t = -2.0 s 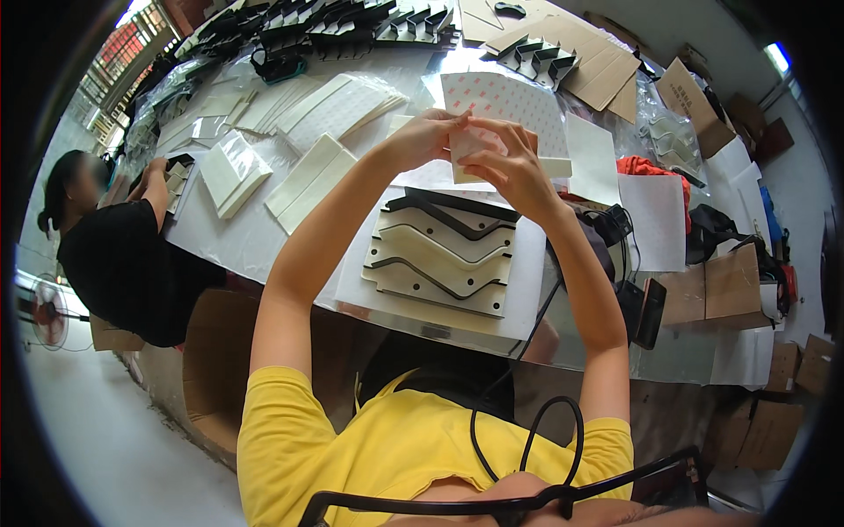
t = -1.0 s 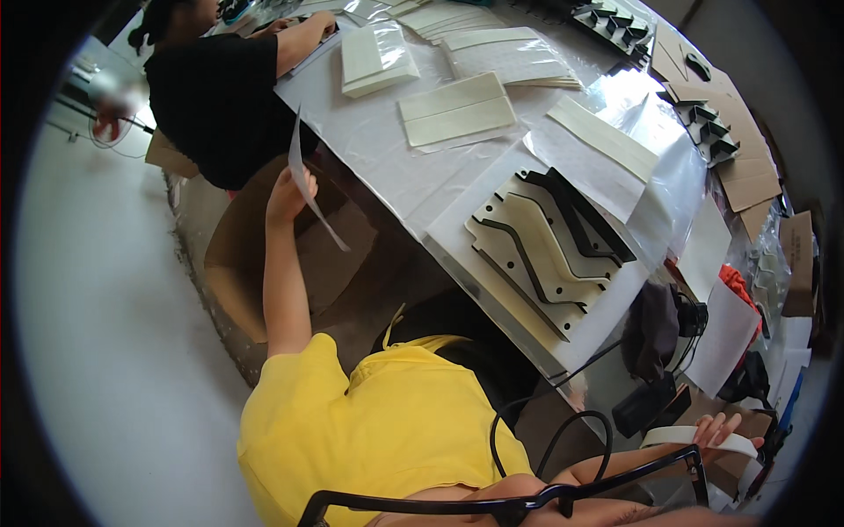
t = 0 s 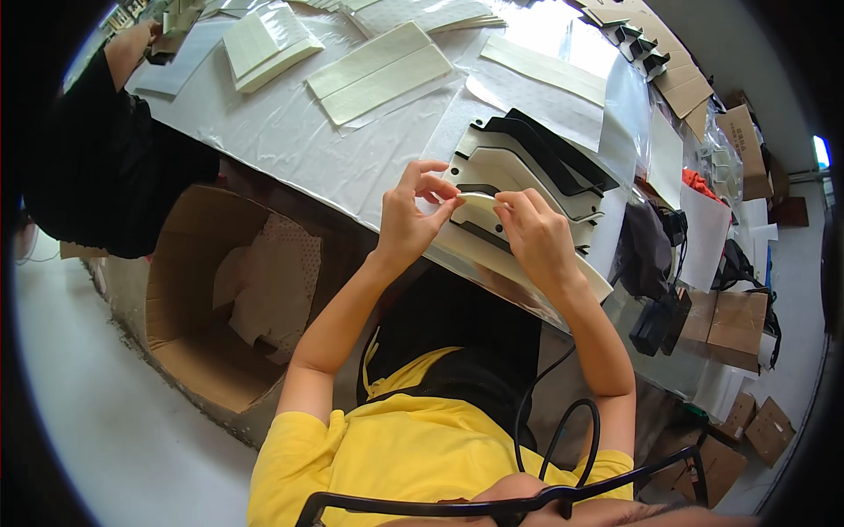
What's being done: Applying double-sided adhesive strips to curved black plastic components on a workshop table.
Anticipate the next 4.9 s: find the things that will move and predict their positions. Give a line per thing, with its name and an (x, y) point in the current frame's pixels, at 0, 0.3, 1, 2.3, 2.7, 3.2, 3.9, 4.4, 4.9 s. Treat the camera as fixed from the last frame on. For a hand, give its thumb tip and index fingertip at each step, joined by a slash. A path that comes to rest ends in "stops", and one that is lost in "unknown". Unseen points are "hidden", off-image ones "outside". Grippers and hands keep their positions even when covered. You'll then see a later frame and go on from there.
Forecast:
cream adhesive foam strip: (491, 202) (490, 201) (491, 202) (500, 204) (521, 228) (530, 237) stops
left hand: (464, 201)/(454, 171) (459, 198)/(440, 161) (461, 195)/(442, 158) (486, 193)/(488, 183) (481, 196)/(488, 184) (470, 199)/(500, 197) (482, 199)/(500, 184) (484, 195)/(495, 187) (494, 209)/(498, 191)
right hand: (503, 209)/(504, 197) (501, 213)/(503, 188) (501, 211)/(506, 189) (503, 216)/(506, 178) (529, 255)/(540, 209) (581, 281)/(571, 261) (567, 273)/(572, 261) stops

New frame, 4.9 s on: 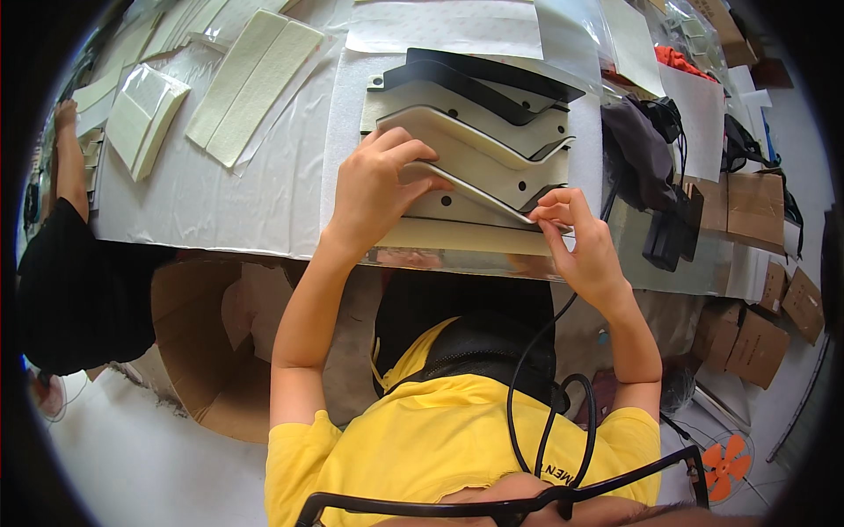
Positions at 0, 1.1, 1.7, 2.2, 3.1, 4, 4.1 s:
cream adhesive foam strip: (488, 200) (494, 209) (501, 208) (508, 203) (428, 198) (464, 206) (464, 206)
left hand: (434, 177)/(430, 157) (476, 195)/(476, 170) (520, 218)/(523, 196) (536, 214)/(529, 191) (532, 191)/(521, 185) (317, 118)/(318, 118) (310, 116)/(311, 117)
right hand: (547, 221)/(551, 205) (577, 231)/(581, 217) (567, 209)/(567, 204) (557, 191)/(560, 183) (552, 190)/(557, 182) (609, 95)/(615, 64) (608, 93)/(613, 63)

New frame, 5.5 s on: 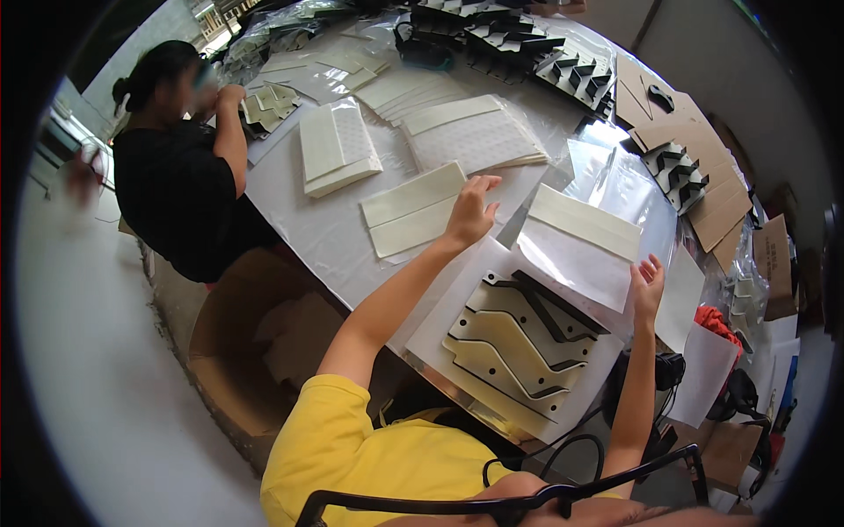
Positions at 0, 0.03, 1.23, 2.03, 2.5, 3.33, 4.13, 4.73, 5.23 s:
dotted sheet with one cream strip: (471, 136) (471, 136) (471, 136) (471, 136) (471, 136) (471, 136) (477, 144) (528, 116) (520, 138)
left hand: (501, 207)/(500, 183) (490, 203)/(490, 181) (377, 111)/(377, 110) (431, 151)/(400, 124) (385, 118)/(364, 116) (391, 115)/(386, 111) (381, 106)/(371, 110) (388, 116)/(376, 114) (389, 119)/(373, 120)
right hand: (637, 266)/(646, 256) (638, 264)/(648, 255) (622, 271)/(623, 266) (426, 153)/(426, 150) (413, 114)/(412, 112) (400, 104)/(394, 103) (514, 142)/(530, 130) (583, 115)/(584, 113) (567, 128)/(570, 125)

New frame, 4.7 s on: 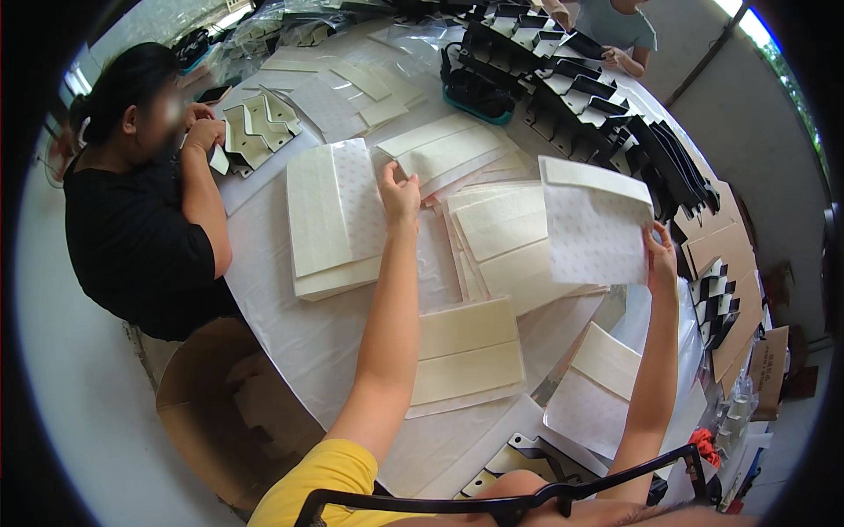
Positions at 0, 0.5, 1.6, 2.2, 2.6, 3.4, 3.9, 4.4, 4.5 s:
stack of adhesive strip sheets: (444, 152) (447, 157) (453, 153) (458, 116) (464, 137) (428, 110) (433, 115) (444, 118) (443, 130)
dotted sheet with one cream strip: (596, 221) (577, 242) (537, 248) (537, 248) (537, 248) (537, 248) (541, 240) (548, 236) (541, 242)
left hand: (419, 173)/(402, 164) (419, 178)/(397, 171) (431, 177)/(400, 164) (429, 152)/(392, 147) (424, 155)/(421, 144) (410, 149)/(413, 139) (416, 149)/(408, 136) (426, 152)/(412, 140) (431, 154)/(414, 144)
right hand: (650, 228)/(650, 222) (627, 235)/(629, 229) (484, 143)/(518, 153) (508, 128)/(514, 96) (480, 188)/(459, 165) (592, 235)/(611, 224) (593, 244)/(606, 232) (598, 239)/(607, 220) (591, 238)/(599, 218)

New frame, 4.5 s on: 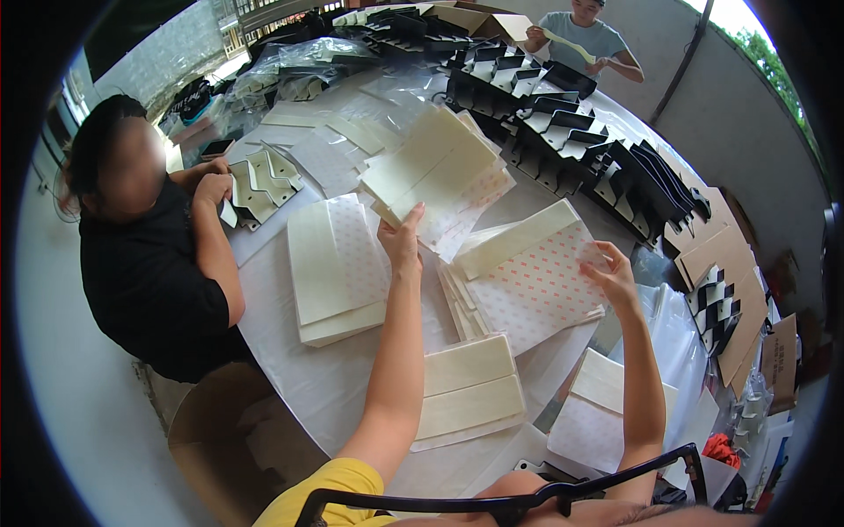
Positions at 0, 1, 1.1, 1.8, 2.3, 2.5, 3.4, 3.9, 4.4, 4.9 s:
stack of adhesive strip sheets: (435, 178) (433, 185) (434, 185) (433, 190) (435, 182) (433, 173) (465, 187) (455, 189) (485, 190) (440, 198)
dotted sheet with one cream strip: (534, 277) (526, 287) (526, 287) (541, 282) (582, 253) (528, 274) (533, 280) stops
left hand: (423, 204)/(408, 196) (394, 198)/(407, 209) (393, 198)/(407, 208) (396, 199)/(408, 206) (393, 198)/(406, 200) (392, 197)/(403, 193) (409, 197)/(420, 186) (398, 200)/(409, 185) (434, 202)/(441, 191) (402, 211)/(395, 209)
right hand: (582, 267)/(588, 246) (495, 279)/(500, 259) (486, 282)/(491, 262) (471, 288)/(494, 263) (608, 213)/(584, 216) (513, 255)/(513, 240) (531, 169)/(525, 168) (520, 172)/(513, 171) (545, 184)/(548, 180) (495, 179)/(498, 173)

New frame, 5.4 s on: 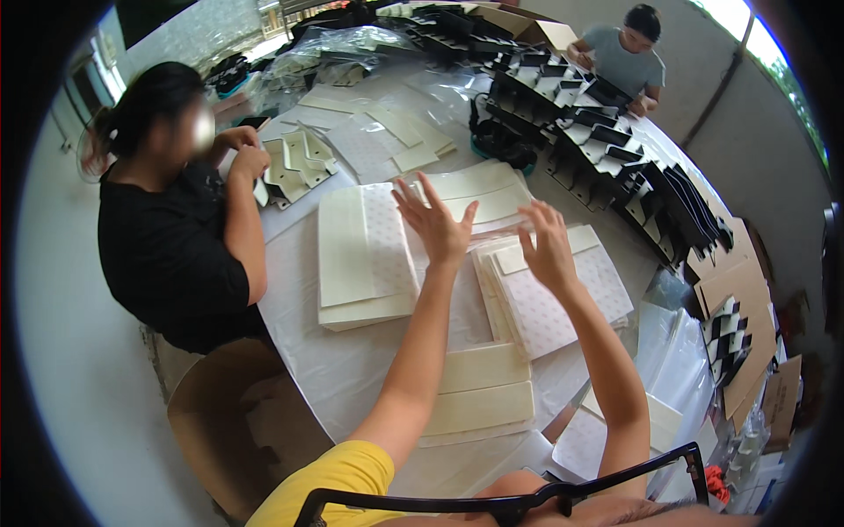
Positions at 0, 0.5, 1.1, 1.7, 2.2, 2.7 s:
dotted sheet with one cream strip: (374, 142) (373, 141) (505, 137) outside outside outside
left hand: (475, 204)/(418, 174) (414, 148)/(407, 139) (485, 157)/(481, 155) (570, 526)/(581, 497) outside outside
right hand: (520, 233)/(524, 211) (477, 320)/(503, 272) unknown

